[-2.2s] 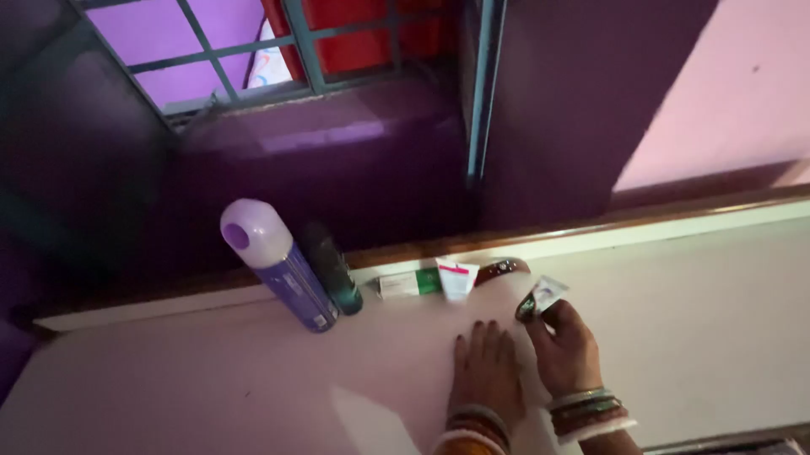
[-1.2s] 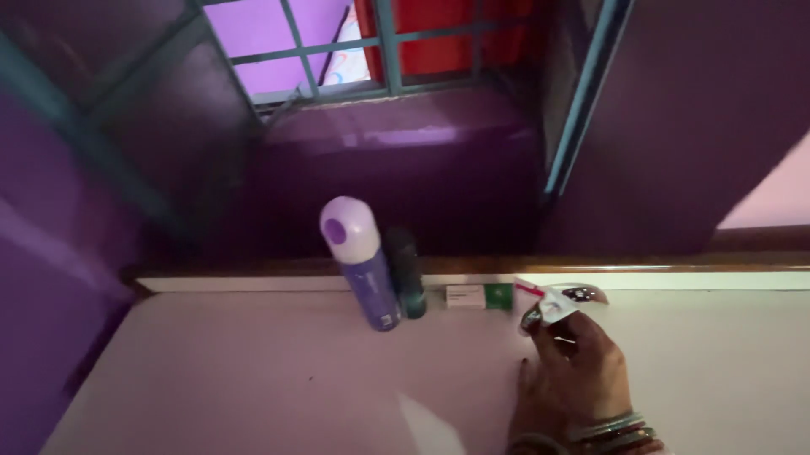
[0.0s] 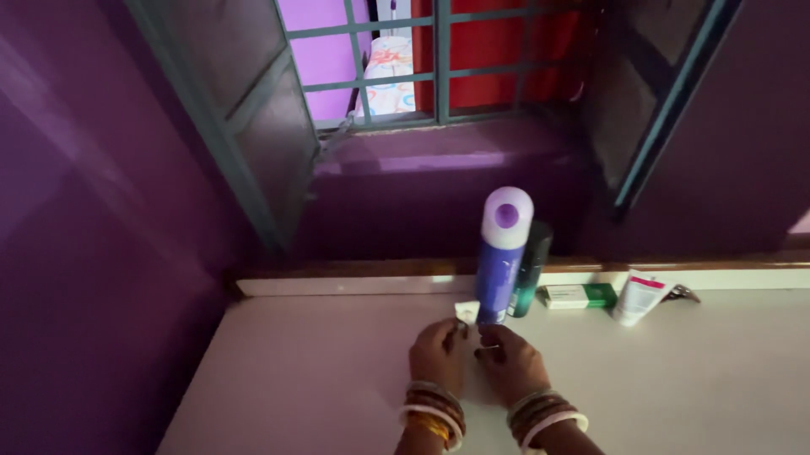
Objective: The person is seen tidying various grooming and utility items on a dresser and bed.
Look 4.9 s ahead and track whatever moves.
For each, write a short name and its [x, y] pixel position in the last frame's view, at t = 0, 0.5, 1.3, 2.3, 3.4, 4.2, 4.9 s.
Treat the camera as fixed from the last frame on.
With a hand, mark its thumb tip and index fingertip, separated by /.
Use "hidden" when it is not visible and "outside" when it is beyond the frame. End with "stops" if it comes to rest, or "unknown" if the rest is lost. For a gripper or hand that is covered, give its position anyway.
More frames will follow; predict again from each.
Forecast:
small white and green tube: [466, 317] [460, 292] [456, 285] [431, 280] stops
left hand: [459, 332]/[458, 321] [448, 307]/[444, 295] [453, 307]/[444, 291] outside/[581, 426] outside outside outside
right hand: [482, 349]/[486, 330] [471, 345]/[473, 321] [473, 342]/[467, 321] outside/[581, 419] outside outside outside

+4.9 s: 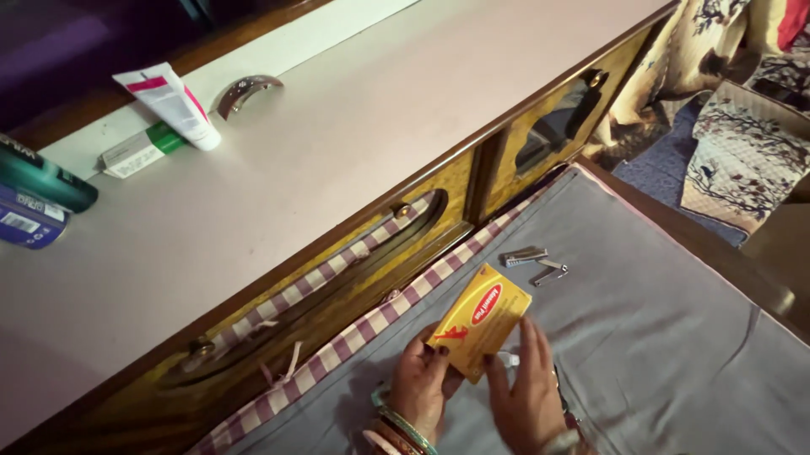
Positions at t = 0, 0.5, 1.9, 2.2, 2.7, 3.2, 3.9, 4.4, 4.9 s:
yellow medicine box: [481, 322] [489, 333] [482, 344] [491, 338] [499, 304] [490, 268] [394, 162] [349, 119] [344, 103]
left hand: [445, 348]/[445, 325] [450, 362]/[453, 334] [470, 314]/[436, 272] [471, 335]/[446, 298] [526, 327]/[426, 267] [484, 270]/[477, 233] [349, 166]/[262, 119] [291, 146]/[240, 119] [329, 164]/[272, 137]
right hand: [480, 368]/[507, 330] [546, 283]/[561, 247] [495, 377]/[494, 333] [503, 367]/[498, 327] [511, 353]/[508, 317] [513, 264]/[484, 222] [387, 201]/[389, 179] [334, 119]/[334, 128] [330, 125]/[340, 116]

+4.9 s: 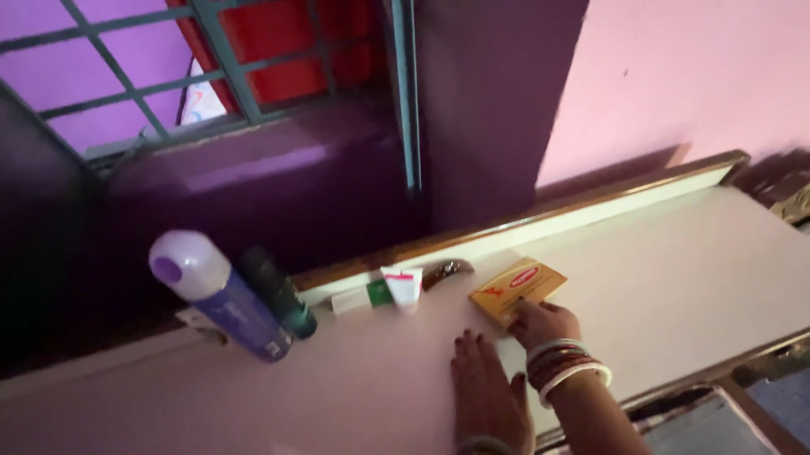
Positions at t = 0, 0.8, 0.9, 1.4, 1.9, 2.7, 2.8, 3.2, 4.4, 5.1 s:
yellow medicine box: [518, 291] [521, 257] [519, 259] stops
left hand: [522, 376]/[477, 337] [519, 373]/[479, 331] [520, 372]/[480, 329] [511, 367]/[478, 330] [514, 363]/[483, 328] [521, 363]/[497, 331] [516, 364]/[491, 332] [522, 362]/[495, 330] [518, 366]/[491, 334] [515, 368]/[488, 338]
right hand: [510, 317]/[517, 309] [518, 266]/[520, 276] [515, 276]/[530, 280] [574, 367]/[574, 343] outside outside outside outside outside outside

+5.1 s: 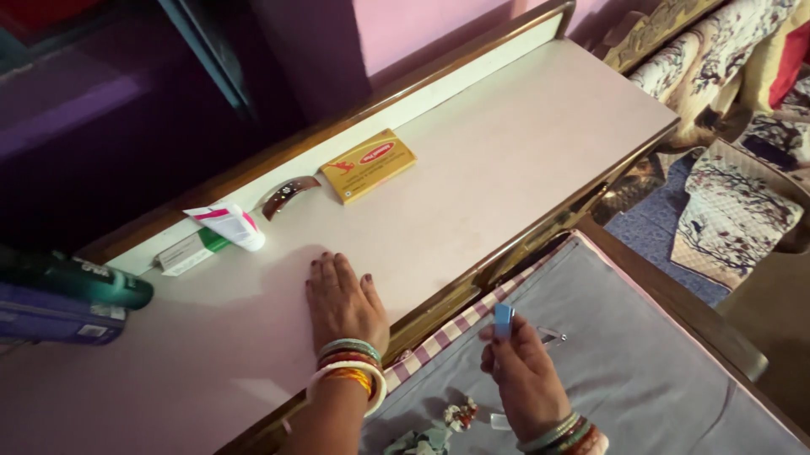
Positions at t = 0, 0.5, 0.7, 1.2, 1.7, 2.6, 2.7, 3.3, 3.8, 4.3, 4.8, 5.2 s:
yellow medicine box: [368, 166] [368, 166] [368, 166] [368, 166] [353, 175] [391, 141] [411, 132] [423, 117] stops
blue and silver nail clipper: [504, 321] [445, 306] [406, 286] [337, 203] [331, 172] [365, 141] [384, 130] [342, 161] [332, 146] stops
left hand: [367, 277]/[336, 254] [361, 273]/[329, 251] [356, 274]/[325, 253] [369, 286]/[331, 262] [376, 288]/[336, 265] [380, 285]/[344, 261] [380, 284]/[345, 260] [377, 281]/[339, 258] [366, 278]/[330, 254] [354, 272]/[326, 248] stops
right hand: [504, 330]/[489, 323] [454, 308]/[435, 318] [418, 297]/[404, 285] [356, 205]/[351, 195] [350, 165]/[341, 157] [361, 165]/[388, 118] [379, 155]/[404, 110] [353, 157]/[362, 136] [356, 185]/[374, 154] [425, 278]/[434, 254] [434, 304]/[436, 274] [471, 332]/[472, 307]

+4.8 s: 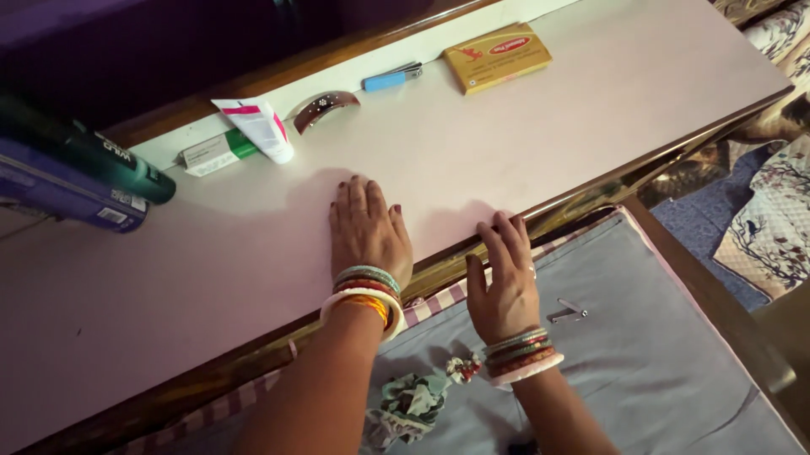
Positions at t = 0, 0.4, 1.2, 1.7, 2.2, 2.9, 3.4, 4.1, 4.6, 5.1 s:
silver nail clipper: [568, 313] [568, 313] [568, 313] [513, 319] [460, 325] [459, 309] [444, 166] [407, 87] stops
left hand: [395, 208]/[368, 180] [397, 203]/[369, 177] [397, 198]/[364, 171] [392, 198]/[357, 172] [391, 196]/[357, 170] [392, 194]/[361, 164] [399, 199]/[368, 168] [408, 216]/[371, 178] [393, 206]/[362, 174] [441, 206]/[443, 210]
right hand: [474, 257]/[483, 227] [503, 295]/[509, 269] [555, 306]/[560, 286] [529, 305]/[542, 293] [466, 326]/[467, 312] [491, 297]/[468, 281] [456, 159]/[440, 155] [429, 110]/[420, 101] [425, 151]/[416, 153] [463, 274]/[442, 215]

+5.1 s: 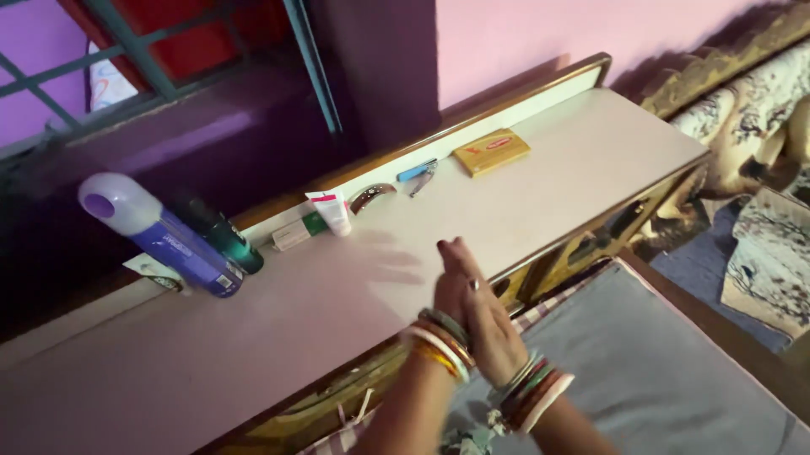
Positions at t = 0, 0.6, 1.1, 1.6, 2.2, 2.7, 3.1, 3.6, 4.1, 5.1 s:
small white and red scrunchie: [497, 420] [497, 420] [497, 420] [491, 410] [535, 401] [547, 403] [518, 360] [497, 347] [331, 311] [271, 261]
left hand: [455, 252]/[455, 259] [535, 332]/[565, 367] [446, 391]/[479, 396] [484, 414]/[471, 409] [500, 372]/[503, 384] [554, 381]/[563, 373] [463, 303]/[477, 338] [494, 357]/[497, 351] [334, 320]/[334, 325] [412, 320]/[459, 330]
right hand: [480, 281]/[459, 251] [579, 440]/[560, 383] outside/[511, 450] [513, 420]/[509, 412] [614, 402]/[612, 403] [649, 377]/[626, 411] [603, 394]/[586, 386] [504, 354]/[496, 338] [416, 345]/[418, 340] [489, 389]/[490, 368]

